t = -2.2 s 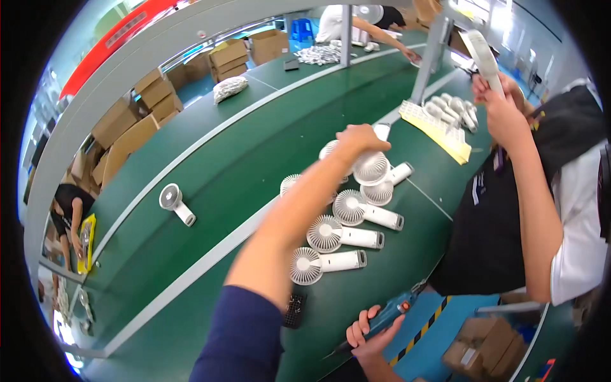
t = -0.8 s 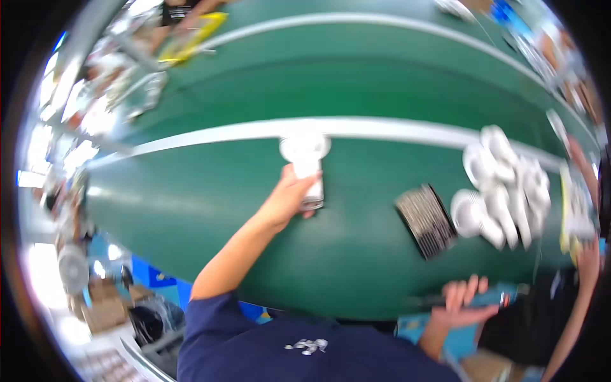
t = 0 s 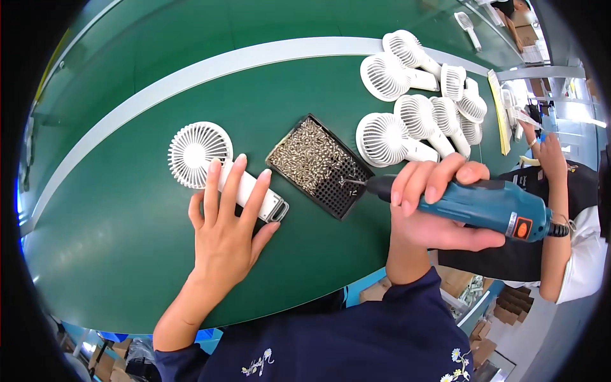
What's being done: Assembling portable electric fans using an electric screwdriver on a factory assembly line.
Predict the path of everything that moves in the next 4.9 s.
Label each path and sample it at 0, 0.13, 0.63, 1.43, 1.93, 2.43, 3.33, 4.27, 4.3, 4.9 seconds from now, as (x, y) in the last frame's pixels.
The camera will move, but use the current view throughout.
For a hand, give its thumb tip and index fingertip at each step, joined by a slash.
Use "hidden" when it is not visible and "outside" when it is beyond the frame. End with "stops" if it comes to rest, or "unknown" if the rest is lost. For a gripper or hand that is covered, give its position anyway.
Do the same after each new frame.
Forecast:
teal electric screwdriver: (468, 202) (471, 201) (472, 217) (407, 196) (437, 195) (430, 200) (434, 320) (405, 271) (403, 269) (409, 249)
white handheld fan: (224, 172) (223, 173) (226, 186) (224, 187) (223, 187) (225, 183) (227, 186) (228, 184) stops
left hand: (269, 224)/(266, 179) (267, 225)/(266, 182) (293, 242)/(289, 218) (336, 229)/(329, 227) (331, 233)/(323, 233) (327, 233)/(320, 234) (303, 241)/(306, 229) (290, 229)/(293, 199) (291, 229)/(293, 200) (287, 224)/(288, 196)
right hand: (501, 256)/(470, 173) (501, 254)/(474, 168) (514, 262)/(493, 190) (507, 209)/(469, 161) (500, 213)/(455, 166) (503, 212)/(454, 170) (452, 370)/(430, 323) unknown

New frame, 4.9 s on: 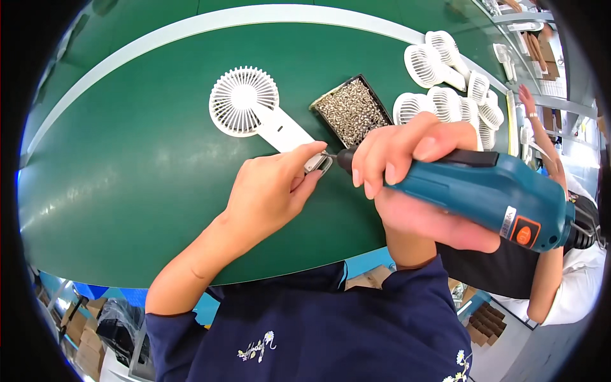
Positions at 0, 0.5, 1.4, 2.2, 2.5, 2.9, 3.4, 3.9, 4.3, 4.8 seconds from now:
teal electric screwdriver: (463, 189) (491, 161) (482, 198) (445, 228) (427, 242) (483, 235) (423, 218) (420, 212) (424, 222) hidden
white handheld fan: (267, 119) (265, 122) (268, 118) (271, 118) (270, 117) (270, 113) (268, 128) (454, 78) (473, 108) (473, 108)
left hand: (313, 177)/(321, 148) (312, 175)/(328, 152) (337, 201)/(344, 175) (309, 187)/(314, 165) (308, 184)/(316, 165) (298, 185)/(305, 155) (231, 146)/(255, 78) (461, 112)/(463, 72) outside unknown
right hand: (495, 266)/(439, 154) (523, 217)/(500, 128) (540, 233)/(518, 166) (471, 314)/(435, 199) (431, 303)/(399, 203) (516, 298)/(513, 226) (441, 221)/(419, 214) (436, 215)/(418, 207) (452, 220)/(428, 207) (458, 219)/(432, 203)

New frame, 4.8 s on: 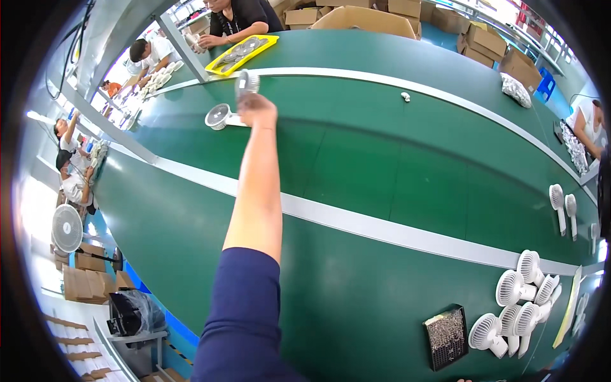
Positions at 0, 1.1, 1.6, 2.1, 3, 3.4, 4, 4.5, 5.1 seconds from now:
teal electric screwdriver: hidden outside (509, 379) (508, 376) outside outside outside outside outside
white handheld fan: (247, 90) (401, 329) (415, 334) (404, 324) (401, 319) stops
white handheld fan: (225, 117) (375, 315) (366, 321) stops
left hand: (256, 99)/(244, 97) (370, 339)/(377, 342) (406, 355)/(430, 326) (403, 340)/(417, 312) (395, 368)/(401, 367) (392, 374)/(394, 370) (399, 376)/(398, 370) (394, 375)/(401, 371) (396, 362)/(408, 354)

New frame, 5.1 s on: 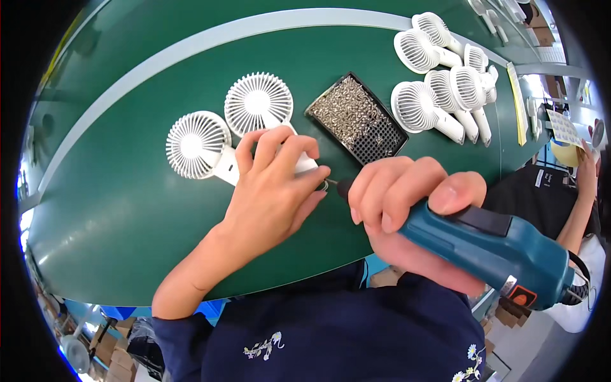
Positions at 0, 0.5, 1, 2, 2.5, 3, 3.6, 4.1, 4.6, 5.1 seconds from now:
teal electric screwdriver: (463, 239) (452, 243) (499, 163) (489, 188) (488, 182) (480, 173) (479, 199) (462, 224) stops
left hand: (314, 194)/(321, 174) (316, 191)/(322, 175) (311, 202)/(319, 135) (339, 199)/(341, 187) (336, 201)/(330, 191) (338, 203)/(330, 193) (339, 200)/(335, 192) (335, 178)/(331, 174) (311, 176)/(315, 165) (293, 197)/(317, 188)
right hand: (465, 288)/(454, 209) (402, 257)/(394, 204) (528, 221)/(513, 126) (548, 230)/(525, 145) (543, 223)/(514, 140) (539, 205)/(495, 124) (533, 249)/(491, 162) (462, 281)/(451, 192) (462, 272)/(441, 187) (494, 294)/(472, 192)

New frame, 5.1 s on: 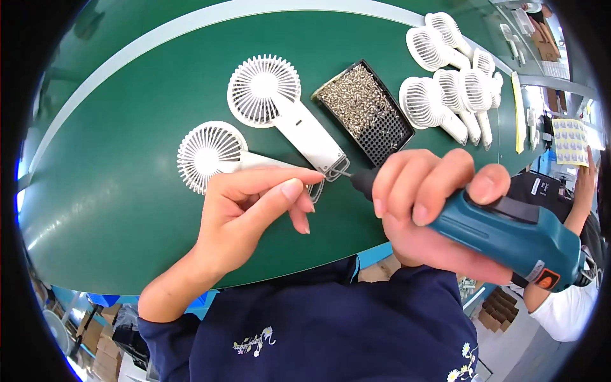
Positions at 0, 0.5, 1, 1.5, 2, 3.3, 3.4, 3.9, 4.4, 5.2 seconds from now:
teal electric screwdriver: (473, 224) (460, 237) (483, 231) (476, 210) (460, 251) (399, 280) (397, 280) (430, 265) (442, 261) (418, 272)
left hand: (294, 186)/(319, 177) (284, 195)/(308, 179) (303, 211)/(316, 169) (309, 213)/(322, 189) (312, 221)/(330, 189) (265, 231)/(275, 216) (268, 237)/(278, 222) (298, 251)/(290, 243) (310, 237)/(303, 229) (306, 208)/(312, 180)
right hand: (499, 296)/(492, 192) (472, 300)/(441, 203) (535, 290)/(531, 213) (534, 254)/(504, 172) (501, 308)/(473, 238) (429, 318)/(364, 266) (429, 319)/(364, 266) (480, 301)/(416, 255) (482, 312)/(448, 253) (443, 346)/(425, 259)

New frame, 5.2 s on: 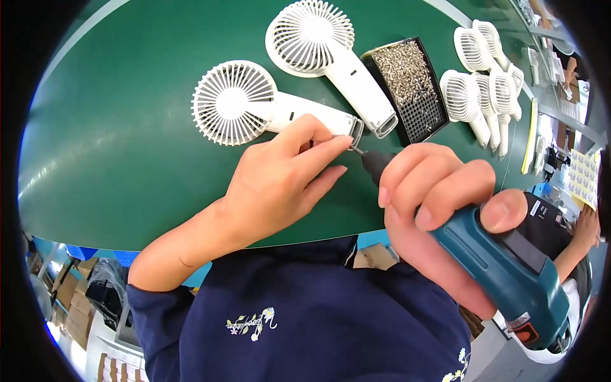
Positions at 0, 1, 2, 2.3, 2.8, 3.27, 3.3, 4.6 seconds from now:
teal electric screwdriver: (477, 253) (511, 173) (421, 135) (418, 155) (409, 180) (494, 209) (497, 205) (435, 179)
white handheld fan: (334, 62) (334, 62) (334, 62) (334, 62) (334, 62) (334, 62) (334, 62) (316, 138)
white handheld fan: (270, 110) (271, 108) (356, 137) (353, 146) (341, 183) (495, 142) (507, 138) (550, 148)
left hand: (330, 172)/(347, 141) (294, 137)/(315, 103) (335, 172)/(374, 138) (325, 177)/(369, 134) (302, 204)/(344, 164) (368, 188)/(451, 111) (359, 166)/(438, 80) (315, 172)/(373, 140)
right hand: (475, 337)/(513, 231) (539, 260)/(548, 118) (380, 172)/(385, 153) (379, 176)/(378, 170) (368, 214)/(374, 199) (485, 193)/(475, 194) (493, 190)/(484, 189) (393, 199)/(400, 191)

